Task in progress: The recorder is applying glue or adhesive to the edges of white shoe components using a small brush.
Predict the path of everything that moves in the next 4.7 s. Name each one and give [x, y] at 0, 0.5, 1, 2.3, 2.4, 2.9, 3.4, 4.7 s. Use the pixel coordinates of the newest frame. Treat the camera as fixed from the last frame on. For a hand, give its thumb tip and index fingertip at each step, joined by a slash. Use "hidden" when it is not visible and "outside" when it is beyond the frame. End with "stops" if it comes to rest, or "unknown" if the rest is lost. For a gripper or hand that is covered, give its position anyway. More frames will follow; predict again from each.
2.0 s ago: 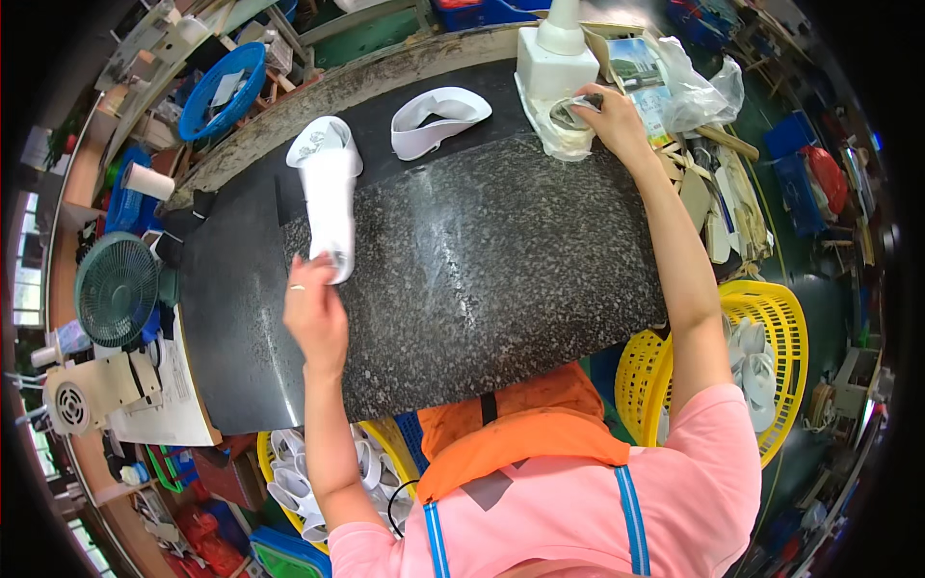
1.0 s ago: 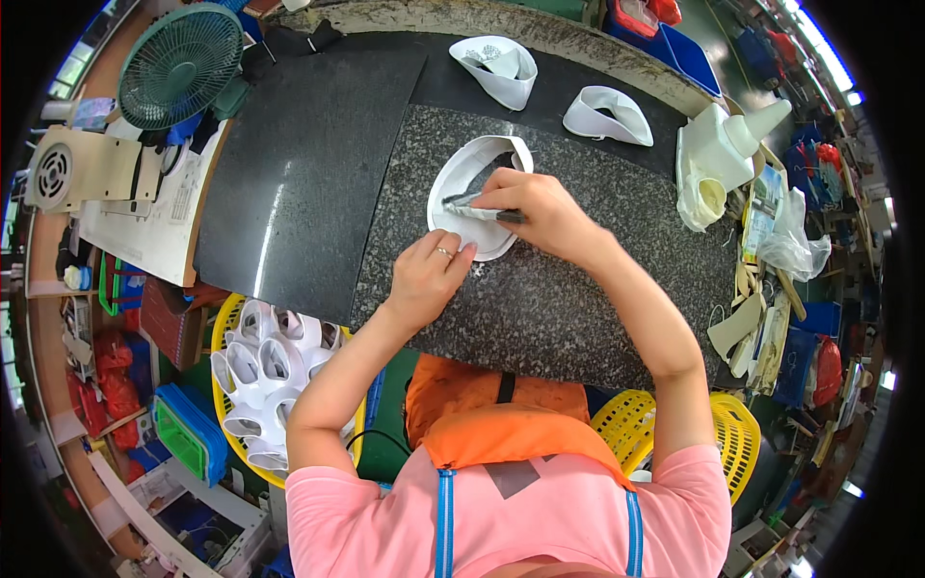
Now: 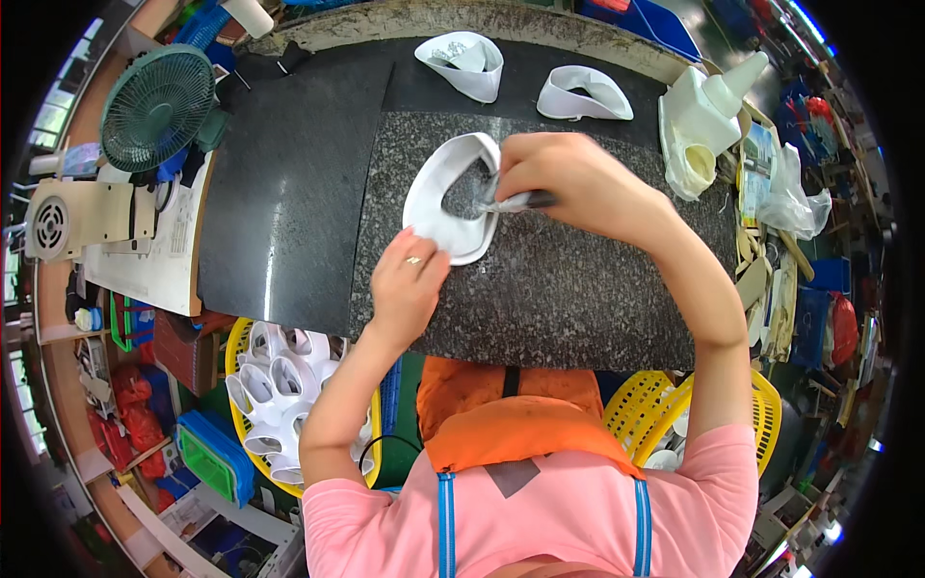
small glue brush: [513, 202] [462, 231] [460, 191] [451, 135] [435, 173] [576, 206] [605, 224] [707, 160]
white shoe upper: [451, 198] [419, 218] [428, 161] [411, 165] [406, 169] [243, 363] [266, 416] hidden
white shoe upper: [462, 64] [462, 64] [462, 64] [462, 64] [462, 64] [462, 64] [462, 64] [428, 188]
left hand: [439, 264]/[443, 260] [378, 269]/[376, 257] [393, 144]/[398, 120] [376, 145]/[378, 128] [374, 159]/[374, 139] [218, 367]/[207, 345] [270, 428]/[251, 435] [421, 265]/[420, 238]
right hand: [542, 201]/[506, 190] [481, 245]/[458, 230] [492, 190]/[474, 177] [458, 143]/[445, 125] [458, 181]/[433, 164] [587, 215]/[563, 189] [617, 230]/[604, 211] [710, 162]/[719, 166]

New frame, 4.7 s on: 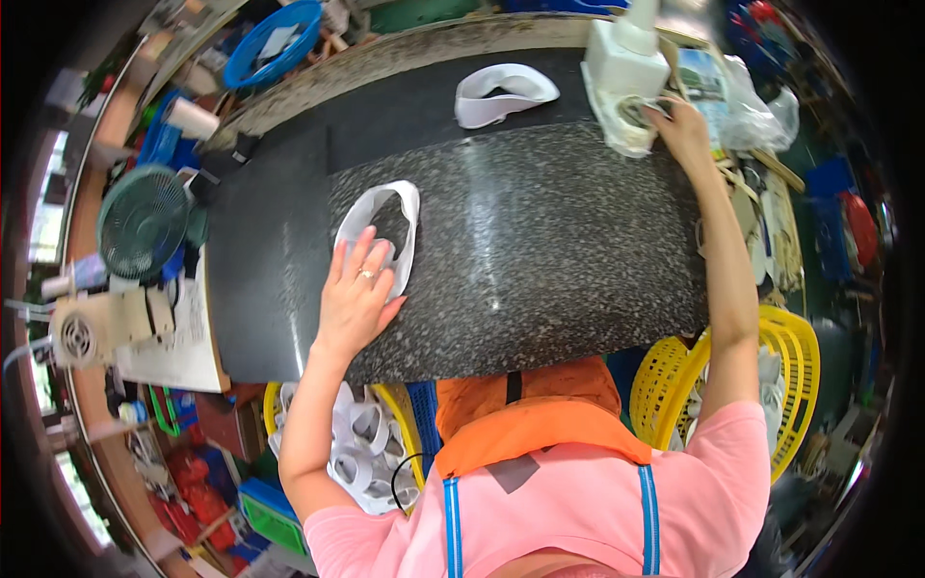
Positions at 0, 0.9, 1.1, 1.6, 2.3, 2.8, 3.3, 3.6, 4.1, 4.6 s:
small glue brush: [646, 108] [658, 122] [633, 164] [381, 286] [393, 276] [401, 268] [403, 215] [385, 166] [379, 179] [386, 269]
white shoe upper: [379, 234] [394, 241] [397, 255] [388, 251] [394, 261] [372, 262] [363, 195] [369, 188] [367, 224] [375, 240]
left hand: [395, 302]/[383, 280] [406, 306]/[407, 288] [401, 316]/[401, 298] [402, 325]/[399, 312] [400, 321]/[399, 306] [346, 307]/[342, 293] [324, 155]/[330, 139] [344, 136]/[355, 130] [328, 233]/[326, 211] [330, 254]/[324, 237]
right hand: [648, 109]/[662, 109] [672, 132]/[667, 110] [631, 150]/[627, 130] [405, 266]/[383, 262] [444, 249]/[422, 250] [433, 266]/[402, 262] [423, 213]/[408, 209] [401, 181]/[396, 173] [396, 183]/[373, 167] [421, 273]/[388, 269]

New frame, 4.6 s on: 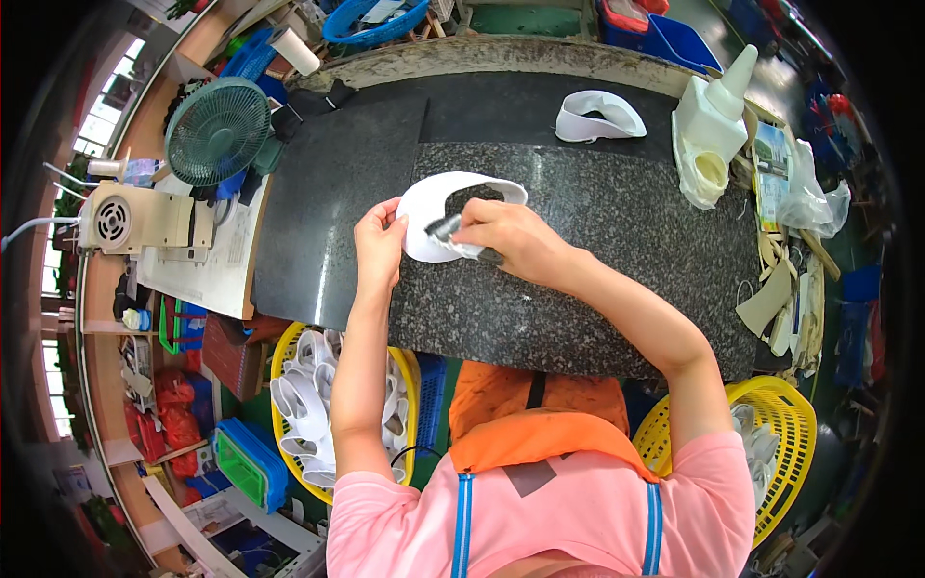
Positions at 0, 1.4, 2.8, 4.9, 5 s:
small glue brush: [462, 240] [621, 224] [735, 158] [712, 202] [692, 206]
white shoe upper: [451, 214] [331, 473] hidden hidden hidden
white shoe upper: [600, 116] [600, 116] [565, 111] [479, 236] [478, 240]
left hand: [404, 214]/[402, 197] [355, 478]/[355, 481] [572, 131]/[568, 94] [443, 282]/[451, 272] [442, 282]/[451, 273]
right hand: [492, 253]/[465, 240] [627, 227]/[615, 212] [713, 157]/[740, 139] [718, 182]/[713, 177] [709, 184]/[698, 183]

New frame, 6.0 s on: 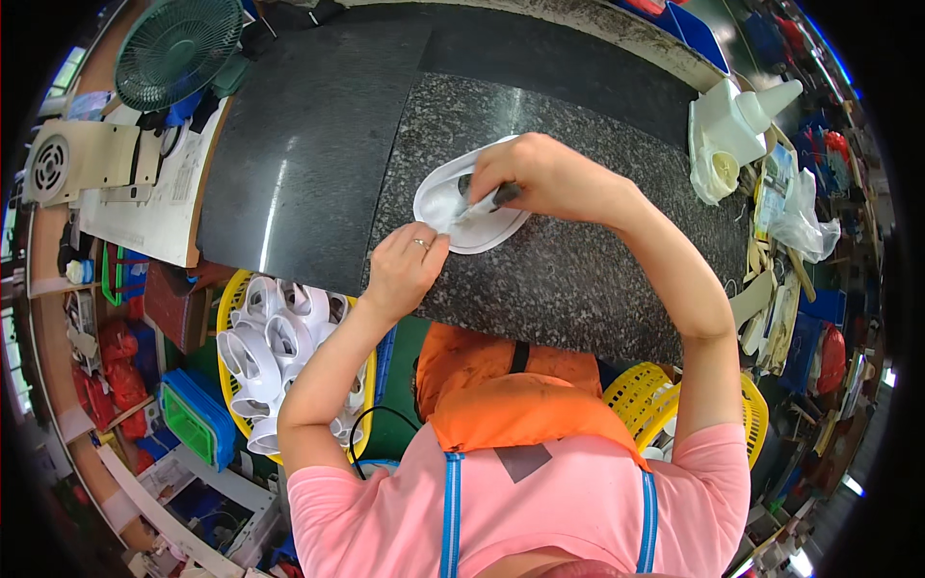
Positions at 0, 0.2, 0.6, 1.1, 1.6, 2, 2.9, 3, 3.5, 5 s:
small glue brush: [484, 202] [525, 206] [492, 209] [629, 143] [510, 199] [541, 103] [439, 204] [451, 217] [660, 188] [740, 168]
white shoe upper: [465, 198] [473, 201] [467, 200] [426, 186] [477, 152] [494, 113] [387, 154] [366, 161] [247, 437] hidden
left hand: [438, 254]/[443, 240] [439, 251]/[444, 237] [417, 245]/[430, 237] [374, 215]/[374, 201] [437, 156]/[448, 130] [511, 53]/[516, 47] [355, 126]/[360, 104] [317, 156]/[316, 128] [218, 457]/[209, 441] [443, 185]/[437, 149]
right hand: [504, 208]/[482, 196] [551, 198]/[531, 193] [517, 213]/[494, 197] [627, 144]/[617, 118] [532, 208]/[513, 192] [546, 133]/[548, 126] [461, 207]/[433, 193] [500, 227]/[463, 216] [668, 193]/[658, 176] [732, 265]/[736, 274]

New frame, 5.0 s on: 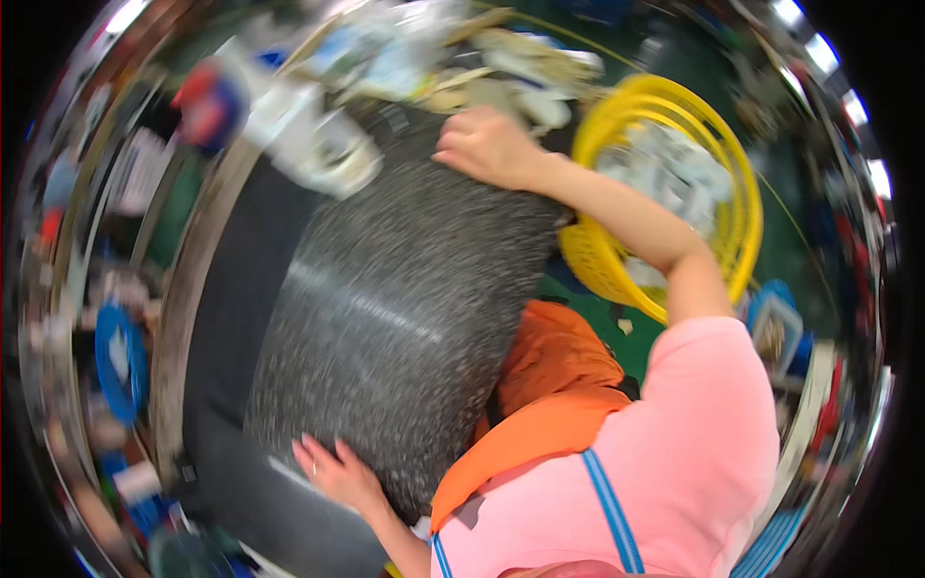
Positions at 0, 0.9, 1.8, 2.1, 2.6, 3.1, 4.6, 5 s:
bunch of white shoe uppers: [665, 181] [649, 188] [651, 192] [632, 194] [628, 202] [620, 196] [184, 450] [182, 449]
left hand: [335, 443]/[305, 439] [380, 374]/[361, 352] [628, 168]/[587, 157] [632, 190]/[590, 167] [603, 174]/[555, 180] [632, 171]/[602, 180] [171, 443]/[168, 469] [152, 483]/[162, 506]
right hand: [444, 157]/[457, 148] [690, 179]/[680, 192] [667, 196]/[654, 215] [665, 219]/[659, 223] [663, 200]/[662, 202] [659, 194]/[663, 195] [192, 382]/[187, 364] [289, 267]/[272, 256]

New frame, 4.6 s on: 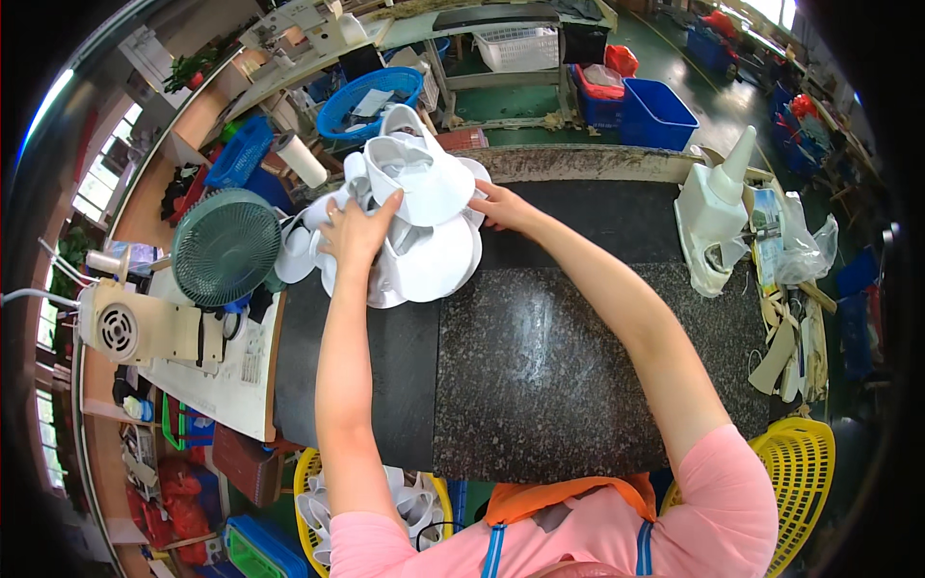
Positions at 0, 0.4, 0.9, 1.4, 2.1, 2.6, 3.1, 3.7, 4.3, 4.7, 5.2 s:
white shoe upper: hidden hidden [724, 531] [732, 515] [735, 533] [555, 229] [581, 229] stops
white shoe upper: hidden hidden [695, 513] [695, 513] [686, 524] [681, 530] [828, 405] [641, 273] stops
white shoe upper: hidden hidden [691, 540] [691, 540] [713, 520] [703, 512] [873, 378] [670, 189] stops
white shoe upper: hidden hidden [713, 471] [713, 471] [713, 471] [713, 471] hidden hidden [693, 477] [710, 463] [502, 273]
left hand: [400, 197]/[350, 198] [321, 181]/[294, 197] [302, 134]/[293, 140] [729, 295]/[750, 278] [729, 528]/[742, 526] [513, 225]/[507, 218] [516, 300]/[515, 283] [504, 291]/[505, 279] [522, 321]/[527, 310] [689, 480]/[702, 411] [488, 309]/[493, 286]
right hand: [464, 202]/[467, 188] [644, 271]/[639, 250] [755, 514]/[754, 515] [731, 518]/[744, 505] [669, 541]/[676, 526] [680, 543]/[685, 539] [811, 441]/[819, 424] [702, 255]/[704, 229] [712, 481]/[722, 468] [749, 450]/[748, 435] [718, 416]/[728, 392]

